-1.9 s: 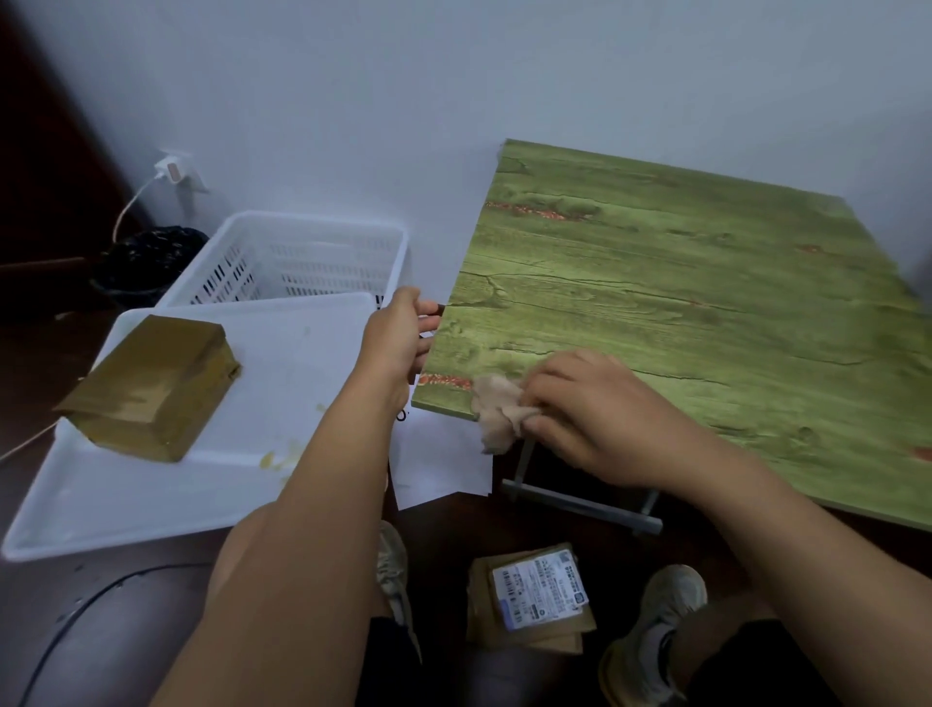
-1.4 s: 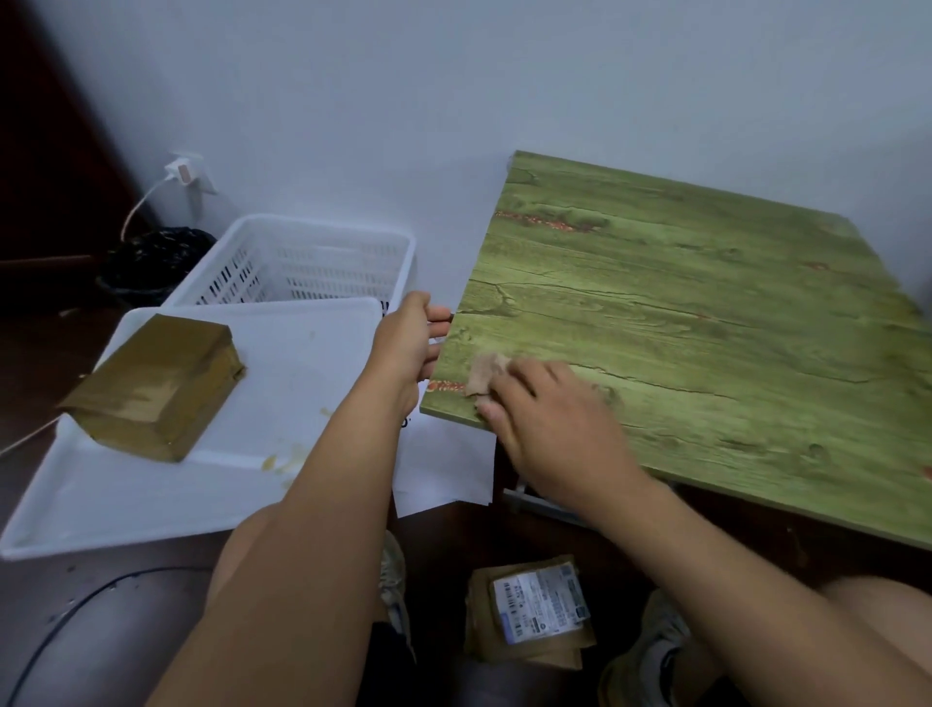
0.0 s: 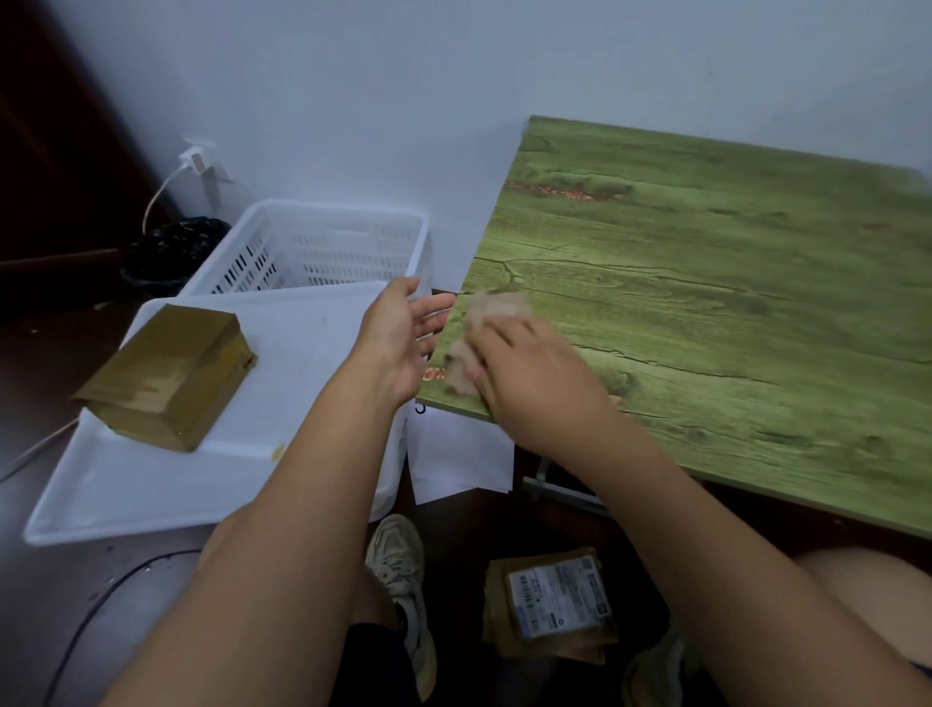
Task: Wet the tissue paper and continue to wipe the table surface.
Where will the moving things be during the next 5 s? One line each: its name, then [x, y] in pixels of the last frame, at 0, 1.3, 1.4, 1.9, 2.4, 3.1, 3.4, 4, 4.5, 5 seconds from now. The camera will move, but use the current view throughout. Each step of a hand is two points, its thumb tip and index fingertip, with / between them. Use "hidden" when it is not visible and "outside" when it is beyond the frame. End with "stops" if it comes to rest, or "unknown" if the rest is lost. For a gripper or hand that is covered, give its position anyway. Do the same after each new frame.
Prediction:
crumpled beige tissue paper: [485, 329] [457, 381] [476, 390] [468, 382] [481, 383] [521, 339] [527, 375] [550, 358] [506, 388] [491, 382]
left hand: [417, 282]/[457, 303] [412, 283]/[461, 306] [413, 282]/[460, 305] [419, 282]/[458, 301] [436, 302]/[460, 304] [461, 323]/[473, 302] [462, 317]/[467, 296] [459, 314]/[472, 296] [469, 317]/[464, 295] [464, 324]/[467, 299]
right hand: [471, 362]/[469, 335] [482, 418]/[438, 395] [504, 422]/[458, 392] [492, 419]/[465, 400] [505, 414]/[467, 395] [533, 364]/[493, 332] [548, 399]/[507, 369] [563, 389]/[523, 345] [526, 426]/[482, 384] [511, 407]/[471, 372]

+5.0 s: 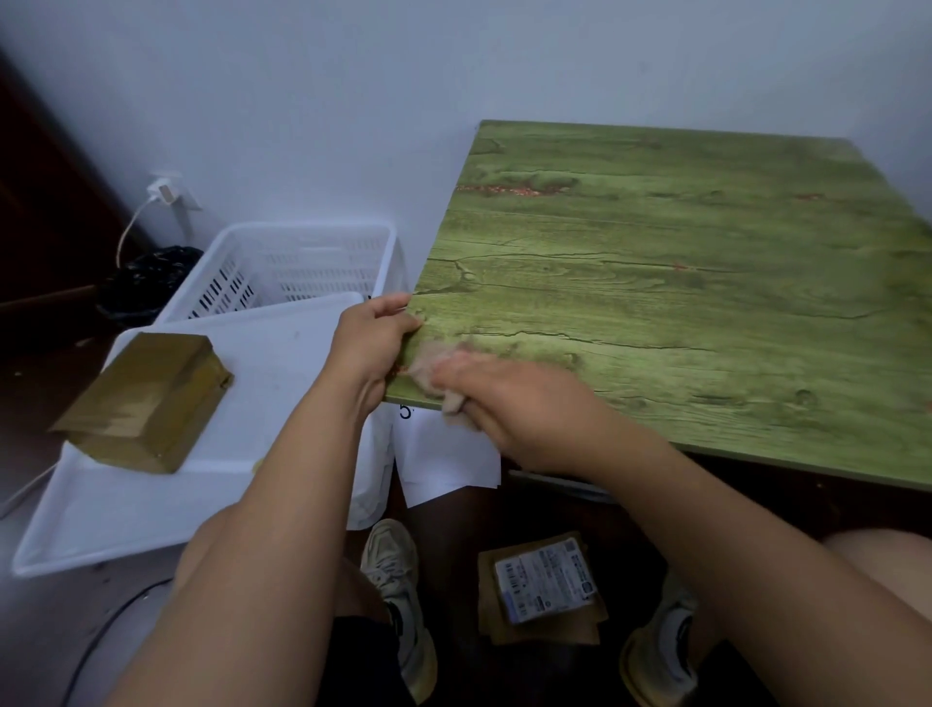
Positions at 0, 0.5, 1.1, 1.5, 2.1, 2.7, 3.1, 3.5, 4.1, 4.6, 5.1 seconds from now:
crumpled beige tissue paper: [438, 373] [485, 330] [396, 332] [403, 309] [462, 280] [422, 290] [411, 312] [393, 335] [405, 351] [445, 249] [392, 364]
left hand: [417, 323]/[418, 299] [398, 330]/[424, 302] [375, 334]/[386, 318] [361, 308]/[383, 305] [371, 316]/[401, 302] [370, 306]/[399, 297] [371, 311]/[397, 303] [347, 299]/[396, 309] [334, 301]/[381, 306] [356, 290]/[400, 298] [359, 289]/[401, 303]
right hand: [458, 395]/[419, 366] [496, 347]/[460, 318] [415, 356]/[374, 332] [417, 339]/[384, 322] [470, 294]/[440, 272] [432, 308]/[393, 291] [430, 332]/[391, 314] [421, 358]/[376, 342] [432, 371]/[395, 356] [456, 266]/[424, 242] [427, 395]/[391, 387]

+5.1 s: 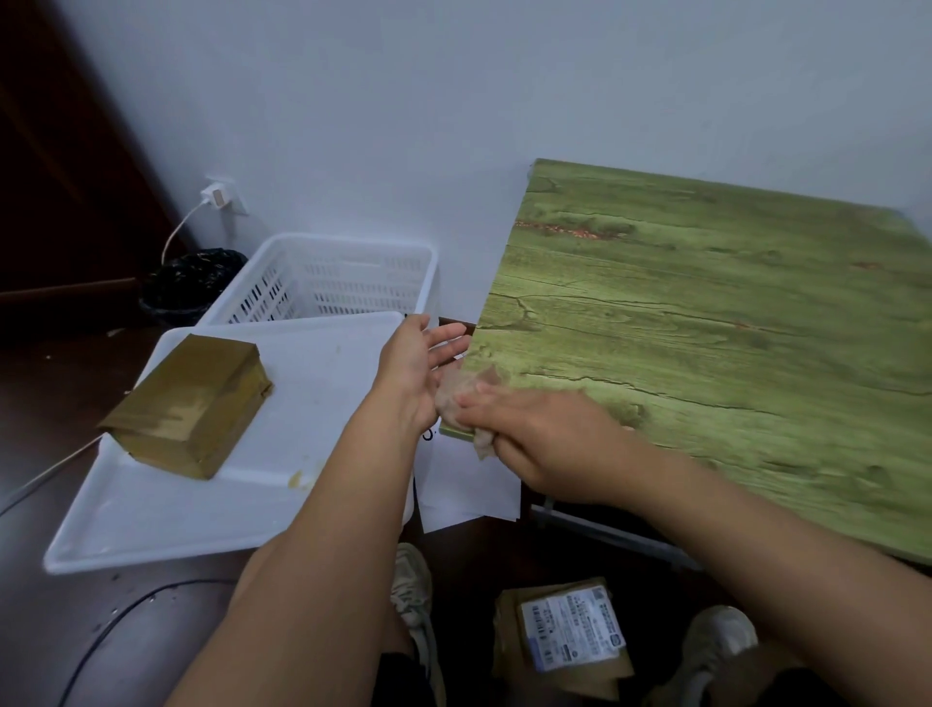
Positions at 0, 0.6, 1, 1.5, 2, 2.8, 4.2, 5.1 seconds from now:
crumpled beige tissue paper: [465, 399] [486, 345] [508, 335] [559, 306] [539, 312] [512, 333] [534, 360] [512, 424]
left hand: [428, 319]/[466, 335] [451, 328]/[477, 326] [457, 329]/[479, 324] [478, 329]/[486, 331] [473, 327]/[488, 327] [466, 326]/[490, 321] [473, 336]/[493, 320] [471, 348]/[481, 324]
right hand: [500, 435]/[459, 421] [508, 368]/[469, 351] [528, 354]/[492, 334] [566, 317]/[538, 294] [552, 329]/[518, 317] [531, 353]/[490, 335] [547, 388]/[505, 361] [544, 461]/[485, 432]

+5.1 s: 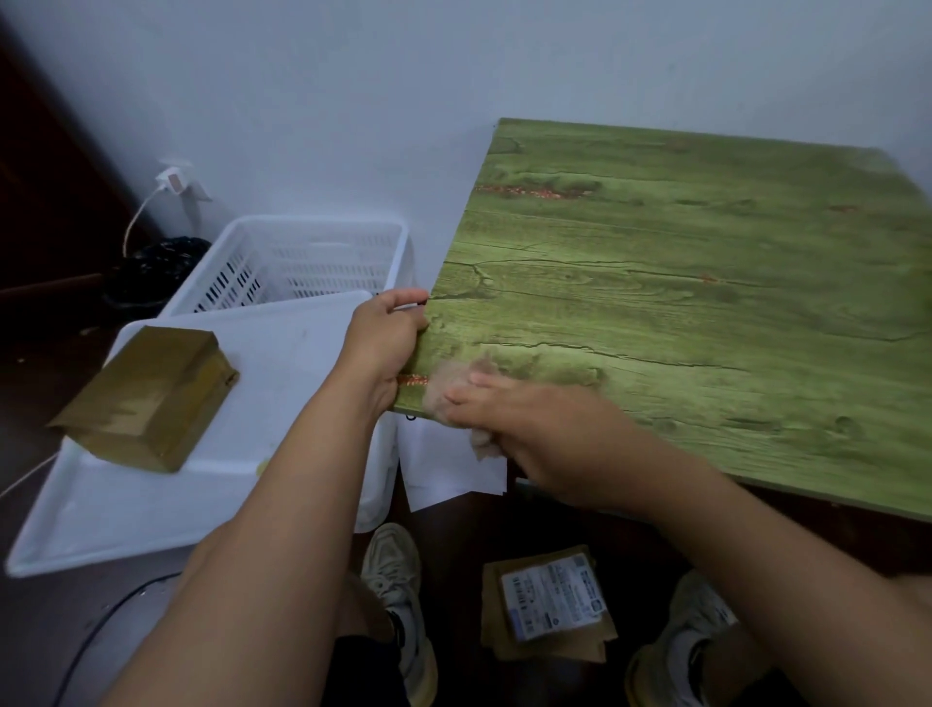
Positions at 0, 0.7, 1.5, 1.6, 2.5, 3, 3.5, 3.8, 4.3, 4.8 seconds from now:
crumpled beige tissue paper: [459, 396] [462, 379] [522, 356] [566, 370] [565, 360] [525, 387] [560, 356] [535, 350] [586, 399] [566, 366]
left hand: [422, 320]/[431, 294] [421, 323]/[433, 294] [422, 323]/[433, 293] [423, 323]/[434, 295] [423, 326]/[436, 297] [417, 324]/[435, 294] [415, 325]/[435, 296] [416, 318]/[438, 295] [423, 322]/[440, 336] [422, 325]/[439, 339]
right hand: [494, 433]/[430, 407] [492, 420]/[430, 380] [520, 393]/[503, 351] [540, 400]/[542, 356] [541, 390]/[540, 342] [500, 441]/[511, 396] [537, 389]/[533, 334] [539, 388]/[521, 334] [550, 466]/[565, 392] [576, 400]/[530, 349]

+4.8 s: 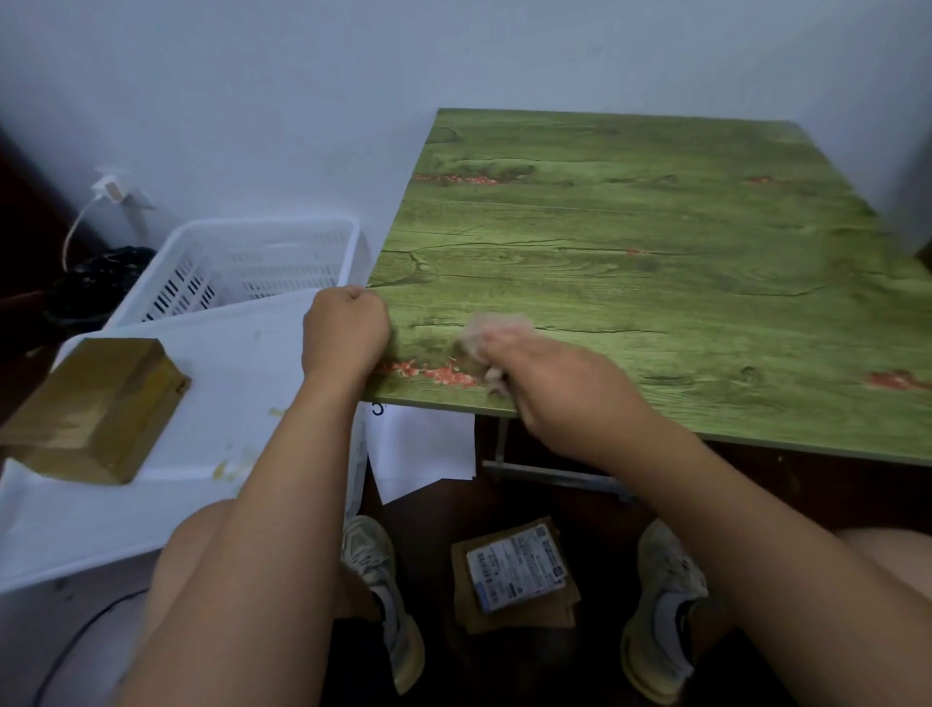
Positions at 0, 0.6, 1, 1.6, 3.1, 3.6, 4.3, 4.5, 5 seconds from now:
crumpled beige tissue paper: [495, 340] [532, 331] [572, 317] [435, 283] [504, 287] [464, 308] [465, 314] [516, 319] [460, 337]
left hand: [357, 311]/[372, 324] [423, 302]/[409, 263] [404, 285]/[410, 255] [377, 269]/[366, 240] [381, 243]/[387, 267] [386, 261]/[389, 279] [384, 284]/[380, 277] [383, 289]/[383, 275] [391, 286]/[383, 275]
right hand: [507, 372]/[459, 327] [542, 362]/[504, 316] [577, 351]/[538, 298] [444, 320]/[407, 281] [485, 316]/[480, 283] [450, 342]/[438, 304] [452, 354]/[443, 303] [481, 351]/[496, 311] [478, 377]/[445, 326]

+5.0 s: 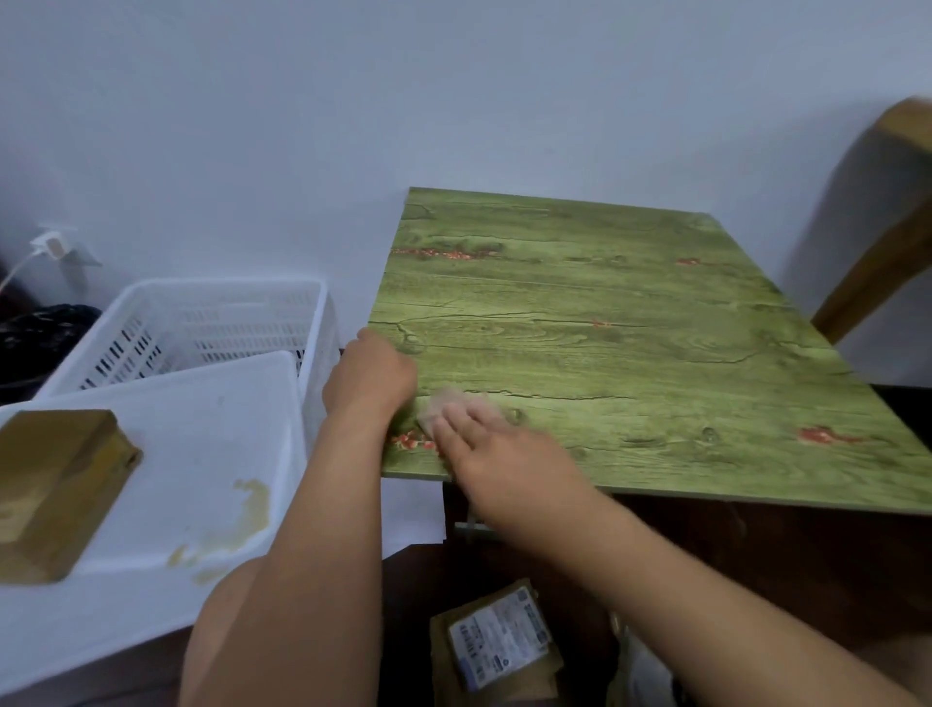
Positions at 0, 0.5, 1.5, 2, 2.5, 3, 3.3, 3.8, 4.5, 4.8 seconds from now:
crumpled beige tissue paper: [459, 410] [532, 422] [504, 368] [492, 335] [494, 364] [513, 319] [528, 329] [526, 369] [514, 365] [523, 364]
left hand: [382, 358]/[371, 345] [373, 359]/[373, 349] [369, 350]/[373, 346] [383, 356]/[372, 321] [384, 361]/[374, 315] [387, 361]/[384, 317] [388, 362]/[382, 319] [382, 364]/[383, 325] [382, 368]/[386, 333] [384, 369]/[389, 355]
right hand: [478, 449]/[442, 399] [498, 456]/[507, 409] [472, 403]/[486, 392] [487, 360]/[482, 339] [452, 400]/[463, 395] [511, 339]/[493, 322] [514, 347]/[512, 345] [472, 402]/[481, 400] [472, 401]/[479, 407] [492, 403]/[493, 406]

